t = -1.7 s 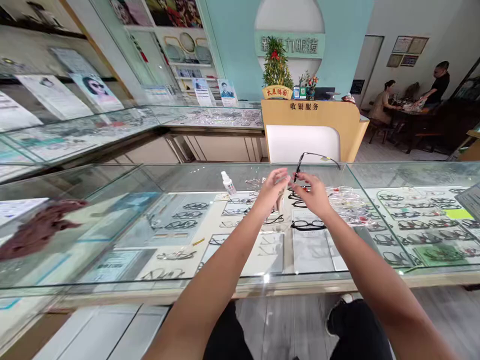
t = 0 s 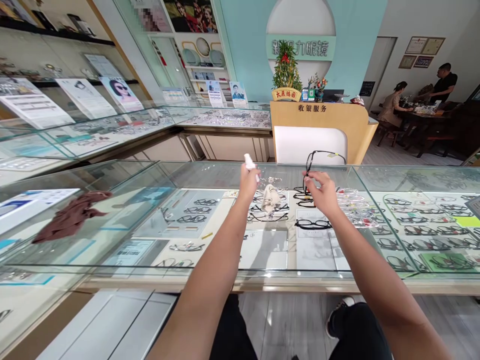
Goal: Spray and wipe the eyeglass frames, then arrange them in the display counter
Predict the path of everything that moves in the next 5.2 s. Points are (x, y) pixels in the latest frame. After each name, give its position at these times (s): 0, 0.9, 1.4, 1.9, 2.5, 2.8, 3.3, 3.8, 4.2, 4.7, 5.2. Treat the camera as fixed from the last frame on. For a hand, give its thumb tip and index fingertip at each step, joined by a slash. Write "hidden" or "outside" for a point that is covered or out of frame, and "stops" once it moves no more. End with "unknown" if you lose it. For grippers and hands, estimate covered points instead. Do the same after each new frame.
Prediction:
black round eyeglasses with yellow tag: (311, 170) (296, 181) (305, 174) (309, 171) (308, 170) (309, 170) (308, 171) (307, 172) stops
small white spray bottle: (251, 168) (281, 181) (288, 184) (232, 177) (235, 182) stops
beige cleaning cloth: (270, 198) (270, 198) (270, 198) (270, 198) (270, 198) (272, 196) (273, 183) (296, 195) stops
left hand: (258, 166)/(255, 166) (285, 166)/(285, 181) (296, 178)/(289, 185) (243, 175)/(238, 172) (250, 172)/(248, 166) (270, 187)/(266, 182) (267, 176)/(267, 170) (292, 181)/(293, 179) (300, 180)/(298, 177) (306, 189)/(303, 187) (304, 182)/(301, 191)
right hand: (305, 177)/(300, 178) (292, 187)/(287, 191) (301, 176)/(294, 180) (307, 172)/(299, 173) (306, 172)/(299, 173) (306, 172)/(299, 173) (306, 172)/(298, 173) (304, 174)/(297, 176) (301, 177)/(295, 177) (303, 177)/(295, 175) (305, 177)/(297, 175)

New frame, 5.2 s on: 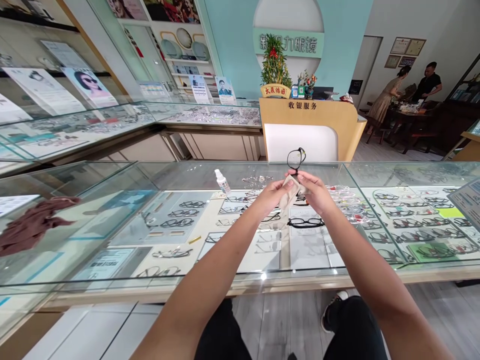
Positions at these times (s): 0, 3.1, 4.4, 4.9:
beige cleaning cloth: (289, 192) (287, 185) (292, 190) (279, 183)
left hand: (295, 180)/(293, 189) (296, 175)/(288, 181) (296, 178)/(296, 176) (275, 163)/(285, 174)
right hand: (296, 175)/(288, 173) (339, 348)/(341, 353) (295, 175)/(294, 177) (302, 172)/(300, 177)

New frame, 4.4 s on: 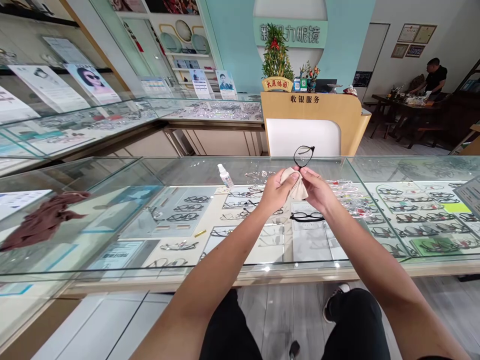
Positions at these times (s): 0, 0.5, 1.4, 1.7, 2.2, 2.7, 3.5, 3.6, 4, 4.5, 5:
black round eyeglasses with yellow tag: (301, 164) (302, 168) (297, 177) (295, 176) (297, 177) (295, 183) (304, 173) (303, 174) (303, 178) (295, 110) (303, 97)
beige cleaning cloth: (295, 184) (282, 176) (290, 170) (290, 170) (289, 170) (286, 173) (281, 180) (282, 182) (281, 180) (260, 132) (252, 126)
left hand: (299, 172)/(298, 171) (277, 157)/(287, 169) (293, 169)/(290, 168) (299, 175)/(290, 169) (293, 169)/(291, 172) (287, 162)/(285, 173) (298, 176)/(285, 161) (302, 181)/(286, 154) (301, 181)/(290, 161) (288, 123)/(256, 93) (287, 112)/(265, 83)
right hand: (298, 169)/(296, 171) (304, 166)/(302, 171) (293, 177)/(293, 182) (290, 180)/(293, 184) (296, 177)/(295, 182) (293, 178)/(291, 186) (304, 167)/(305, 177) (302, 169)/(305, 179) (301, 171)/(304, 182) (308, 133)/(326, 95) (315, 114)/(334, 83)

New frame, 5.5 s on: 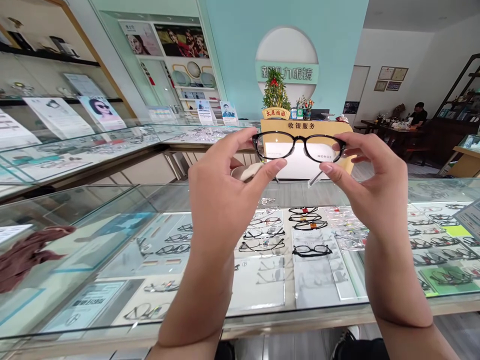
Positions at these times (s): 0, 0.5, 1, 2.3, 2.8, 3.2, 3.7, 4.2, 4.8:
black round eyeglasses with yellow tag: (299, 146) (300, 143) (298, 146) (300, 145) (298, 142) (298, 142) (301, 140) (298, 140) (288, 139)
beige cleaning cloth: (247, 172) (249, 168) (246, 173) (243, 169) (244, 169) (245, 169) (251, 165) (260, 166) (253, 167)
left hand: (285, 157)/(262, 130) (289, 153)/(265, 134) (285, 155)/(260, 135) (279, 154)/(259, 132) (282, 152)/(257, 134) (286, 154)/(258, 132) (286, 156)/(258, 122) (286, 148)/(257, 121) (286, 149)/(240, 126)
right hand: (319, 163)/(327, 138) (324, 160)/(328, 137) (322, 161)/(326, 139) (322, 163)/(337, 136) (326, 158)/(332, 134) (326, 159)/(330, 135) (325, 158)/(336, 125) (319, 159)/(333, 123) (319, 155)/(323, 127)

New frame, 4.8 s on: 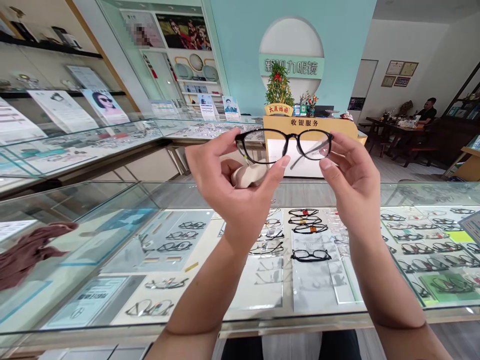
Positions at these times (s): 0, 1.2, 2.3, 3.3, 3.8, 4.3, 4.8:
black round eyeglasses with yellow tag: (288, 145) (289, 141) (291, 148) (294, 149) (297, 149) (295, 150) (307, 158)
beige cleaning cloth: (250, 175) (250, 169) (257, 175) (262, 174) (266, 175) (264, 179) (274, 192)
left hand: (285, 156)/(237, 131) (280, 151)/(246, 128) (288, 162)/(235, 121) (286, 162)/(244, 121) (290, 165)/(248, 121) (292, 164)/(244, 123) (286, 144)/(291, 147)
right hand: (320, 162)/(326, 132) (331, 161)/(329, 135) (340, 150)/(329, 136) (347, 150)/(338, 144) (348, 148)/(338, 145) (341, 146)/(331, 147) (305, 174)/(307, 141)

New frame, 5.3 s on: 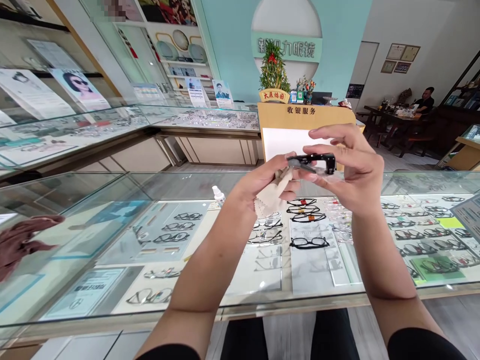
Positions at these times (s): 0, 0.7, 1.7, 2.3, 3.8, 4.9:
black round eyeglasses with yellow tag: (311, 164) (306, 216) (306, 228) stops
beige cleaning cloth: (271, 196) hidden hidden hidden hidden (261, 198)
left hand: (306, 146)/(310, 157) (280, 186)/(260, 184) (284, 191)/(267, 191) (292, 194)/(271, 195) (298, 204)/(289, 202) (269, 188)/(267, 188)
right hand: (299, 174)/(301, 155) (309, 223)/(313, 218) (311, 215)/(309, 220) (311, 198)/(309, 199) (298, 202)/(297, 203) (304, 198)/(310, 199)

